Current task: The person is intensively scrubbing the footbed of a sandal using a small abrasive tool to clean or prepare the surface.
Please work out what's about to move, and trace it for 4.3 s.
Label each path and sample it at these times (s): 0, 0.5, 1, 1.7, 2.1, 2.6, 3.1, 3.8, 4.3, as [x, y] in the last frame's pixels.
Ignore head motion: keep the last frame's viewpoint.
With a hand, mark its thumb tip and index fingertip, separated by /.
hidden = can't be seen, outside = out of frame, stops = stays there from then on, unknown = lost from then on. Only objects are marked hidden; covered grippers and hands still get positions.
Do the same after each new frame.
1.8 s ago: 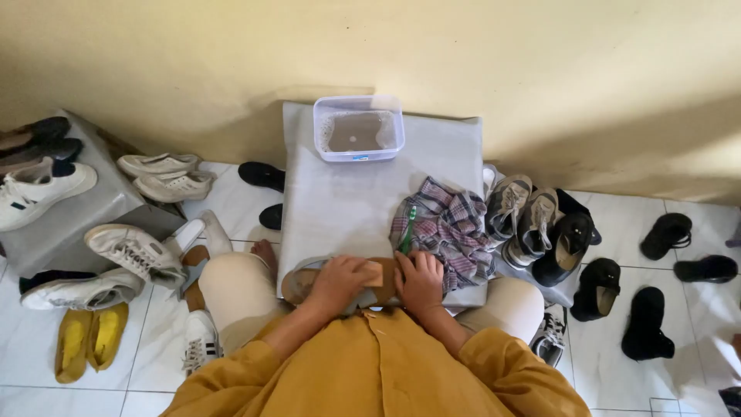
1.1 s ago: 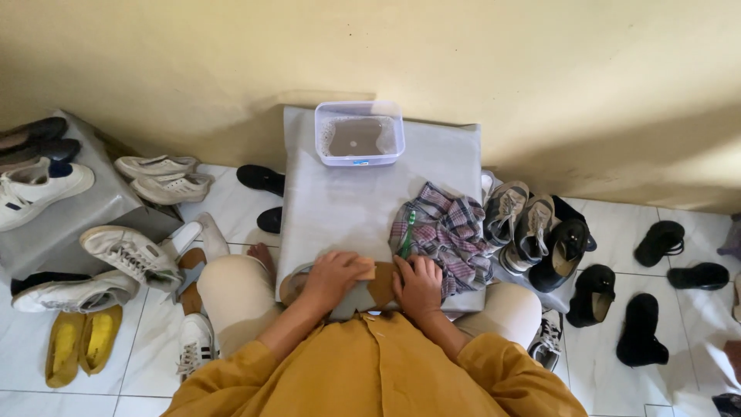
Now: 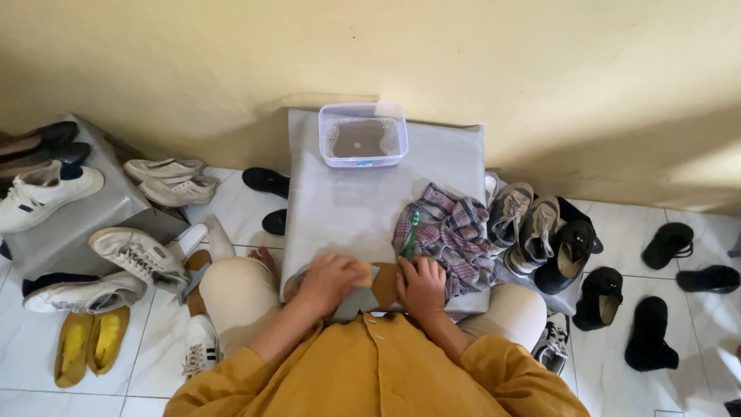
small wooden scrub brush: [360, 276] [379, 299] [374, 291] [376, 287] [375, 297] [360, 274] [352, 261] [358, 270] [358, 265]
left hand: [352, 283]/[363, 272] [372, 310]/[386, 298] [370, 301]/[381, 291] [375, 300]/[382, 288] [366, 308]/[380, 295] [357, 284]/[366, 271] [350, 274]/[358, 259] [355, 284]/[364, 268] [352, 281]/[364, 263]

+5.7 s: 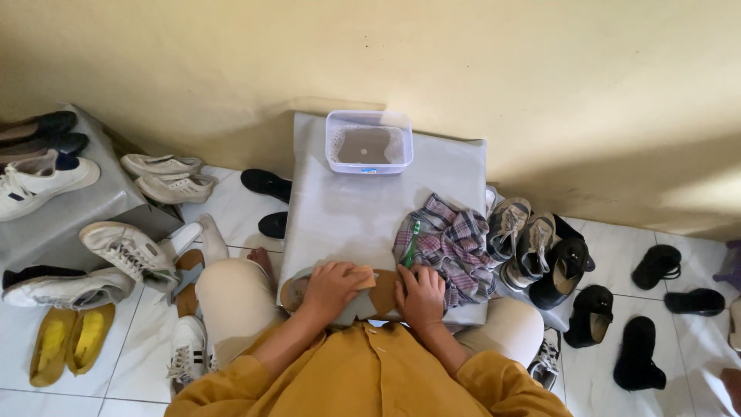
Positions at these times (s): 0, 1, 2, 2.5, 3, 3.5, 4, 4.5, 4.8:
small wooden scrub brush: [361, 278] [372, 297] [346, 267] [355, 273] [368, 294] [372, 302] [373, 297] [368, 289] [362, 278]
left hand: [355, 293]/[367, 275] [368, 312]/[377, 298] [342, 281]/[351, 266] [351, 289]/[361, 272] [358, 309]/[374, 294] [363, 314]/[377, 300] [364, 309]/[378, 296] [360, 303]/[374, 290] [353, 291]/[365, 277]

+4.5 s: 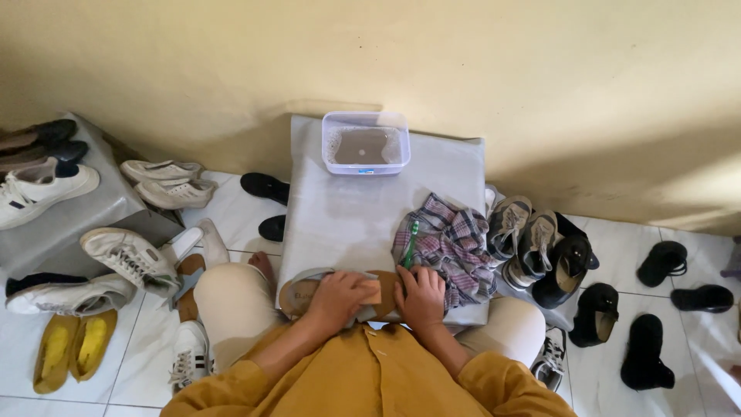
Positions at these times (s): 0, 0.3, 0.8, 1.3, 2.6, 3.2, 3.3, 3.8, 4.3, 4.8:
small wooden scrub brush: [368, 291] [362, 280] [370, 290] [376, 300] [366, 281] [365, 285] [379, 307] [378, 305] [370, 292] [352, 278]
left hand: [360, 305]/[374, 292] [352, 294]/[364, 279] [362, 303]/[375, 290] [371, 309]/[381, 299] [359, 292]/[370, 279] [350, 295]/[369, 285] [367, 311]/[386, 304] [367, 314]/[382, 304] [362, 306]/[376, 293] [348, 291]/[361, 276]

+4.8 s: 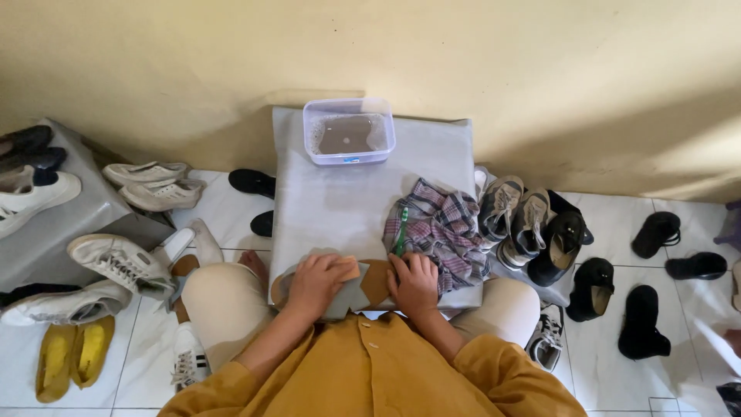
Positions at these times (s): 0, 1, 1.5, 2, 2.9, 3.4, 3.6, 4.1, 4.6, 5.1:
small wooden scrub brush: [345, 269] [352, 273] [370, 294] [358, 283] [376, 299] [353, 280] [372, 298] [360, 289] [339, 267] [340, 268]
left hand: [341, 283]/[353, 267] [345, 286]/[359, 273] [360, 305]/[375, 293] [350, 297]/[364, 282] [365, 311]/[383, 298] [345, 291]/[358, 279] [362, 311]/[376, 297] [350, 303]/[365, 289] [334, 280]/[343, 268] [335, 281]/[348, 268]

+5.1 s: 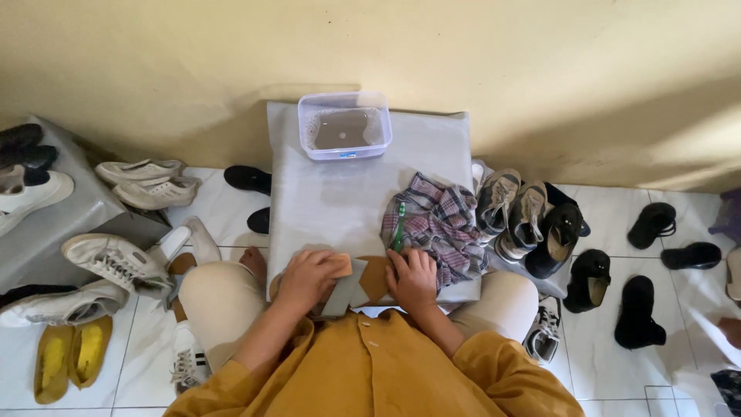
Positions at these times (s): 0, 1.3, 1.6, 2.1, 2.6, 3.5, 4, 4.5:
small wooden scrub brush: [338, 265] [334, 261] [359, 292] [356, 290] [342, 266] [358, 280] [363, 294] [366, 296]
left hand: [333, 278]/[346, 265] [331, 274]/[341, 259] [349, 307]/[366, 292] [348, 302]/[362, 291] [338, 281]/[349, 265] [349, 296]/[363, 281] [354, 305]/[370, 294] [358, 310]/[372, 296]

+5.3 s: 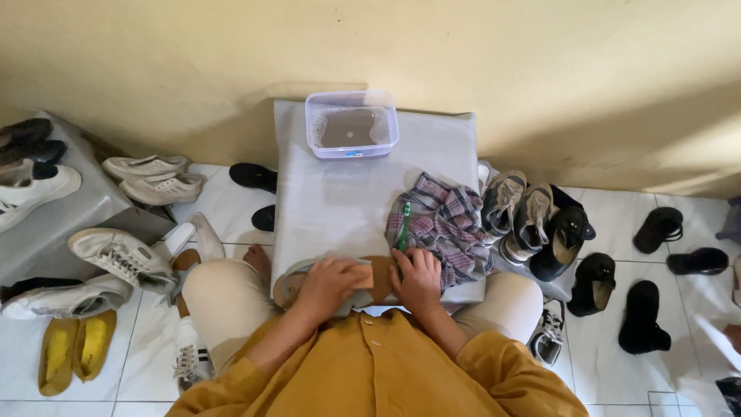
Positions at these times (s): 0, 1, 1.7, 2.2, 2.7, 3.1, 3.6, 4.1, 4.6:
small wooden scrub brush: [360, 277] [359, 282] [367, 292] [364, 291] [356, 282] [346, 263] [362, 284] [365, 294] [344, 267]
left hand: [351, 291]/[365, 277] [349, 297]/[364, 283] [357, 304]/[373, 291] [356, 304]/[368, 292] [347, 293]/[361, 281] [340, 279]/[352, 264] [351, 300]/[367, 284] [357, 307]/[370, 295] [340, 283]/[351, 269]

